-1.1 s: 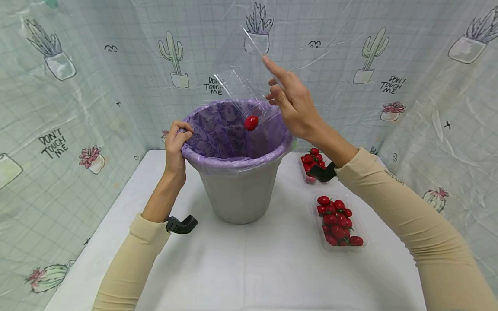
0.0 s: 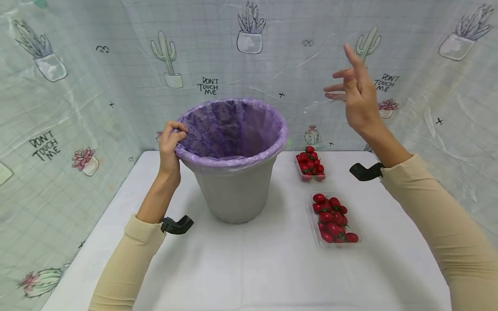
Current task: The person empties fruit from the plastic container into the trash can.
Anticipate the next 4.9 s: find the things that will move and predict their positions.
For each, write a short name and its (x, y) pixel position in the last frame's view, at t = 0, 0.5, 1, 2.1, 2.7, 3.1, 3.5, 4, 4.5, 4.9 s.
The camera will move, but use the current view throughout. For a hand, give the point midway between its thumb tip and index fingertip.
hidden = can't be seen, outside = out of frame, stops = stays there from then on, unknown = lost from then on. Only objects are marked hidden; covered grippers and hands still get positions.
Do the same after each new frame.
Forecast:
clear plastic container: (330, 73) (355, 78) (363, 85) (364, 131) (361, 161) (359, 169) stops
right hand: (343, 57) (370, 63) (381, 73) (383, 122) (378, 147) (373, 161) (373, 166) (377, 168) (385, 164) (369, 172)

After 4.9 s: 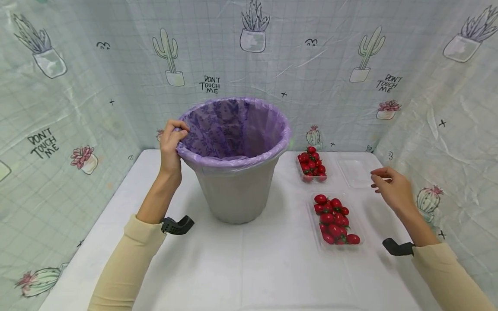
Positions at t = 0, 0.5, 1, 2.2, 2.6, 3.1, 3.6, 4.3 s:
clear plastic container: (335, 222) (335, 222) (334, 220) (332, 218) (331, 212) (329, 209) (327, 186) (325, 147)
bunch of red cherry tomatoes: (334, 221) (334, 221) (332, 219) (330, 216) (328, 210) (326, 208) (324, 186) (322, 145)
right hand: (372, 174) (349, 206) (346, 206) (335, 193) (336, 196) (336, 188) (337, 172) (340, 127)

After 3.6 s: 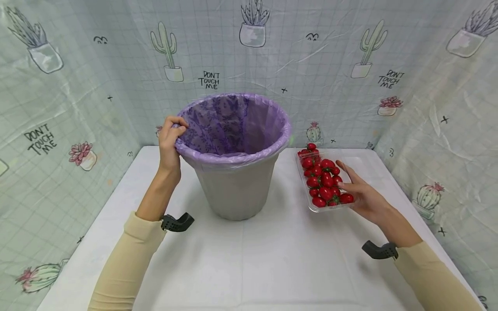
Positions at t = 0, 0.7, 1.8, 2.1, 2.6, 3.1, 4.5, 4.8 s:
clear plastic container: (327, 183) (326, 144) (307, 89) (297, 83) (281, 72) (273, 68) (262, 73) (260, 72)
bunch of red cherry tomatoes: (324, 183) (323, 141) (305, 89) (296, 84) (280, 74) (272, 73) (261, 78) (260, 78)
right hand: (338, 169) (341, 124) (326, 69) unknown

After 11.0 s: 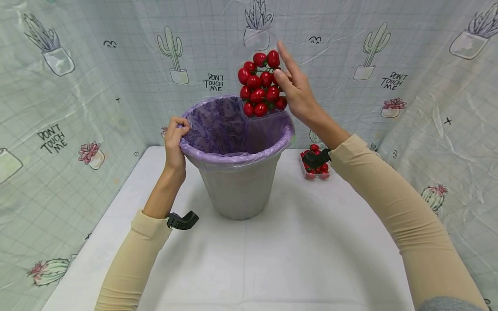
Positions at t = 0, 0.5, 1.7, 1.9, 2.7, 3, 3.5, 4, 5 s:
bunch of red cherry tomatoes: (261, 84) (261, 85) (259, 94) (263, 97) (262, 97) (262, 103) stops

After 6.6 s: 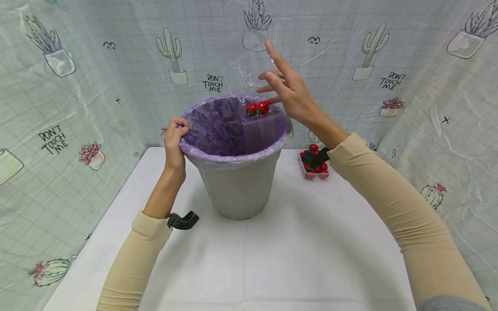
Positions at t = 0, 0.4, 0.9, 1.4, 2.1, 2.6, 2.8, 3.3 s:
clear plastic container: (251, 76) (249, 77) (248, 77) (248, 77) (247, 77) (248, 77) (250, 76) (267, 71)
right hand: (266, 57) (262, 59) (261, 60) (260, 62) (258, 63) (259, 61) (263, 59) (285, 53)

